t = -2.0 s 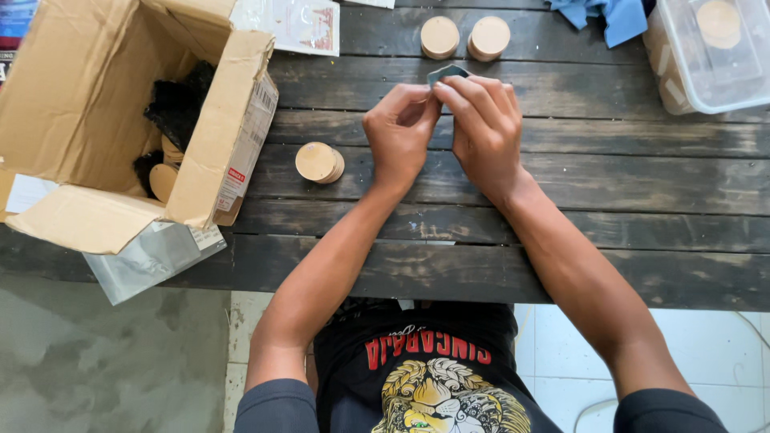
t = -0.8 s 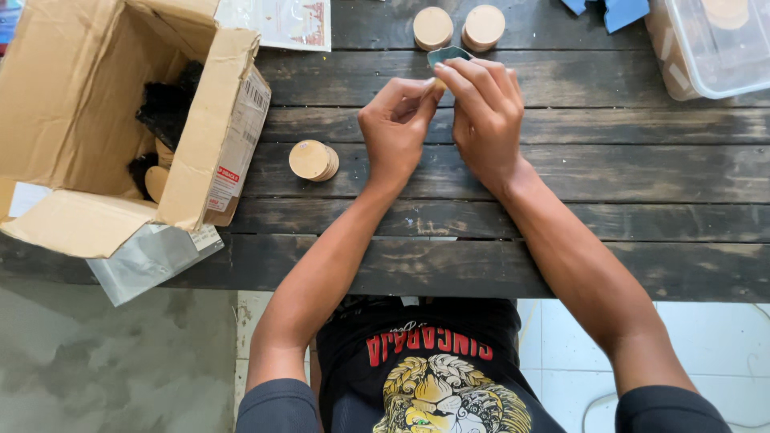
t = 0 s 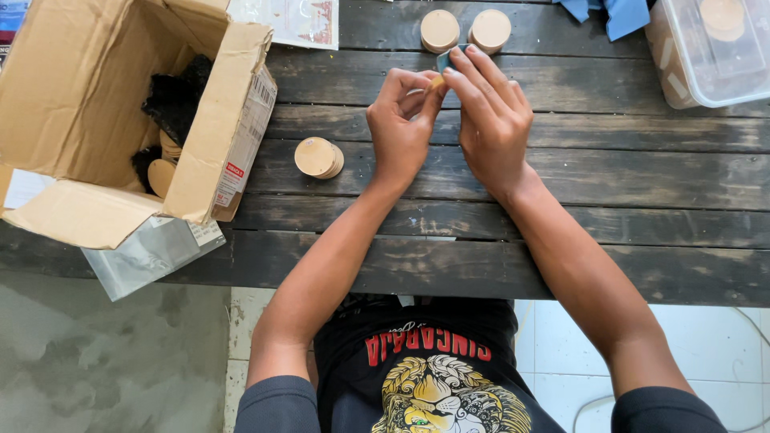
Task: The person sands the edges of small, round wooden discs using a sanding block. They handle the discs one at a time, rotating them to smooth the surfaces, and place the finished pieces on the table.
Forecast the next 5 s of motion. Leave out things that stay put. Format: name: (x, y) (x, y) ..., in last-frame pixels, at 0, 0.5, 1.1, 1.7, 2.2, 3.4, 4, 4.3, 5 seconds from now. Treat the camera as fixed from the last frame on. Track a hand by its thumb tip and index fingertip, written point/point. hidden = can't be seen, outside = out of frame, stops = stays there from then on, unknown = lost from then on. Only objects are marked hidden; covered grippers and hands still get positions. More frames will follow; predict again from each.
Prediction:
folded blue-backed sandpaper: (450, 58) (456, 51) (456, 53) (470, 46) (449, 54) (451, 53) (455, 49) (454, 52) (453, 60)
left hand: (444, 85)/(429, 92) (445, 88)/(432, 97) (445, 88)/(437, 89) (436, 81)/(431, 78) (436, 89)/(435, 87) (443, 90)/(419, 110) (443, 89)/(418, 112) (444, 90)/(418, 112) (441, 88)/(432, 90)
right hand: (466, 85)/(446, 75) (471, 80)/(443, 61) (469, 83)/(441, 66) (485, 78)/(457, 64) (462, 86)/(438, 63) (463, 82)/(441, 62) (466, 80)/(438, 62) (463, 80)/(438, 67) (456, 94)/(436, 79)

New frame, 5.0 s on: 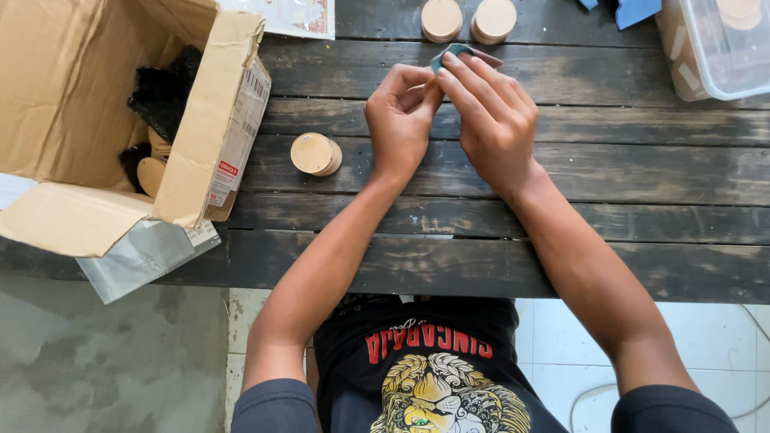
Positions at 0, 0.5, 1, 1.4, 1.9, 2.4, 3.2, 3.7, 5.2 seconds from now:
folded blue-backed sandpaper: (458, 53) (452, 52) (473, 33) (450, 51) (453, 52) (452, 50) (475, 34) (486, 29) (546, 8)
round wooden disc: (434, 81) (431, 87) (437, 75) (426, 79) (426, 86) (421, 81) (430, 77) (422, 79) (419, 83)
left hand: (444, 81)/(435, 84) (442, 82)/(422, 101) (443, 79)/(421, 84) (438, 75)/(432, 70) (440, 82)/(424, 83) (434, 80)/(416, 81) (427, 69)/(433, 49) (424, 66)/(428, 63) (405, 62)/(431, 64)
right hand: (460, 89)/(439, 72) (460, 88)/(435, 73) (489, 64)/(465, 45) (462, 84)/(436, 70) (453, 90)/(432, 74) (454, 86)/(435, 72) (495, 70)/(467, 45) (503, 65)/(476, 40) (548, 36)/(538, 17)

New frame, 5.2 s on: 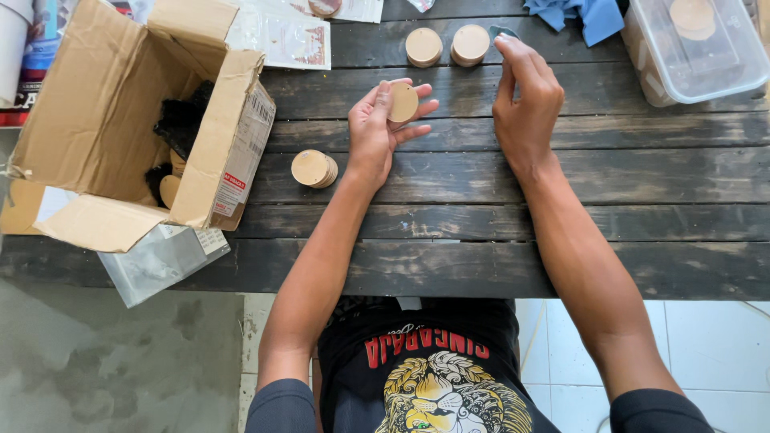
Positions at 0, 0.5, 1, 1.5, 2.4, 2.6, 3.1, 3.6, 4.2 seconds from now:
round wooden disc: (401, 102) (408, 48) (422, 45) (434, 48) (434, 49) (434, 49) (432, 51) (431, 52) (425, 43)
left hand: (386, 85)/(411, 86) (404, 20)/(388, 55) (418, 18)/(416, 34) (443, 64)/(443, 18) (423, 55)/(429, 56) (413, 62)/(442, 29) (413, 52)/(444, 49) (415, 50)/(442, 48) (353, 124)/(375, 77)

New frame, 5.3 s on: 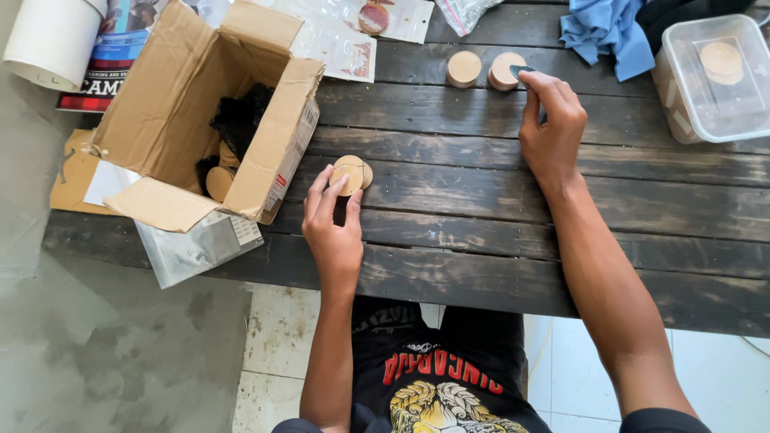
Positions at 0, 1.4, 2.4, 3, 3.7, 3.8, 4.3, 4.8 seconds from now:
folded blue-backed sandpaper: (521, 70) (521, 68) (494, 82) (487, 96) (495, 94) (495, 94) (480, 100) (477, 102)
round wooden disc: (345, 179) (425, 147) (455, 115) (451, 120) (450, 123) (450, 127) (457, 129) (456, 132)
left hand: (356, 193)/(348, 178) (434, 167)/(431, 150) (451, 120)/(452, 117) (438, 114)/(450, 118) (465, 134)/(443, 105) (466, 132)/(451, 105) (458, 130)/(457, 108) (459, 132)/(459, 122)
right hand: (534, 87)/(520, 77) (532, 87)/(520, 76) (502, 100)/(491, 89) (487, 108)/(484, 102) (492, 107)/(495, 101) (493, 106)/(497, 102) (482, 114)/(479, 110) (476, 124)/(458, 117)

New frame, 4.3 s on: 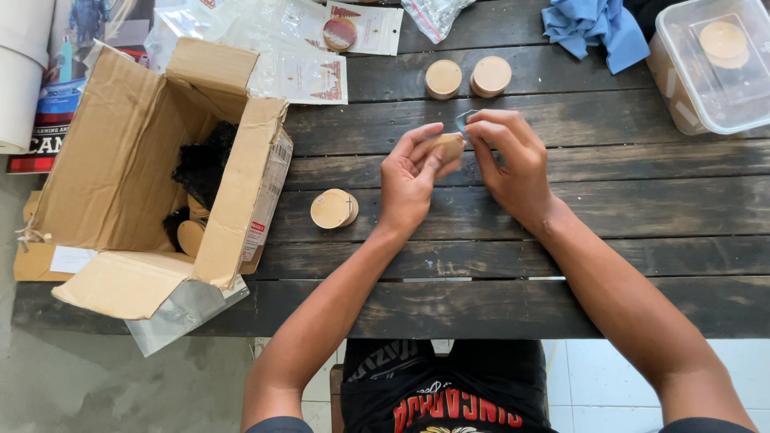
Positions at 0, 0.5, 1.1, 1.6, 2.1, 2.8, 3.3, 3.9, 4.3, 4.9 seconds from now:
left hand: (445, 148)/(441, 125) (447, 151)/(445, 140) (438, 151)/(439, 157) (441, 153)/(436, 157) (439, 142)/(428, 153) (438, 149)/(425, 162) (442, 150)/(429, 161) (442, 140)/(436, 137) (444, 146)/(437, 147) (441, 146)/(436, 150)
right hand: (470, 133)/(466, 130) (464, 147)/(444, 142) (447, 160)/(422, 145) (456, 140)/(435, 125) (466, 137)/(448, 127) (447, 160)/(416, 144) (443, 149)/(423, 134) (455, 143)/(433, 130) (457, 141)/(429, 129) (450, 141)/(428, 126)

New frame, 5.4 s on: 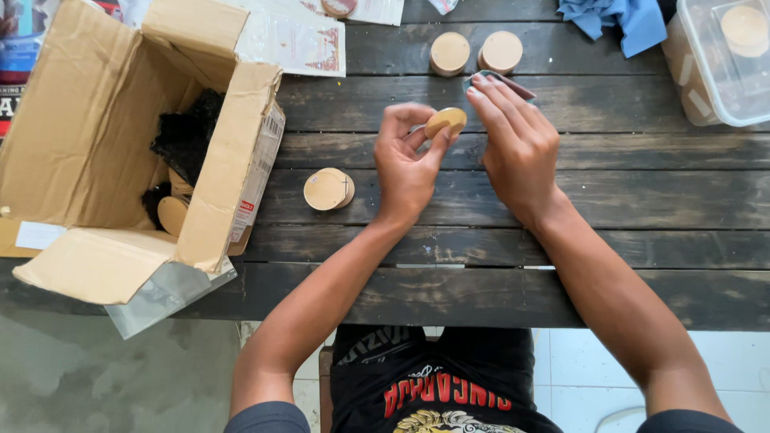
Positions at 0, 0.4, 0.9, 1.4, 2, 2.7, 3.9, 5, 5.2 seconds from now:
folded blue-backed sandpaper: (496, 79) (472, 90) (475, 89) (467, 104) (488, 85) (463, 98) (471, 97) (486, 77) (488, 78)
round wooden disc: (446, 123) (440, 125) (443, 126) (445, 125) (447, 123) (430, 126) hidden (451, 124) (451, 126)
left hand: (451, 128)/(430, 119) (446, 128)/(433, 132) (447, 131)/(435, 136) (447, 137)/(433, 143) (452, 129)/(440, 139) (441, 127)/(423, 142) (446, 126)/(437, 133) (459, 132)/(447, 113) (457, 129)/(446, 123)
right hand: (501, 111)/(470, 94) (457, 120)/(439, 104) (472, 116)/(445, 100) (458, 140)/(431, 124) (499, 111)/(463, 98) (463, 126)/(433, 108) (458, 128)/(435, 112) (500, 108)/(470, 86) (502, 111)/(471, 89)

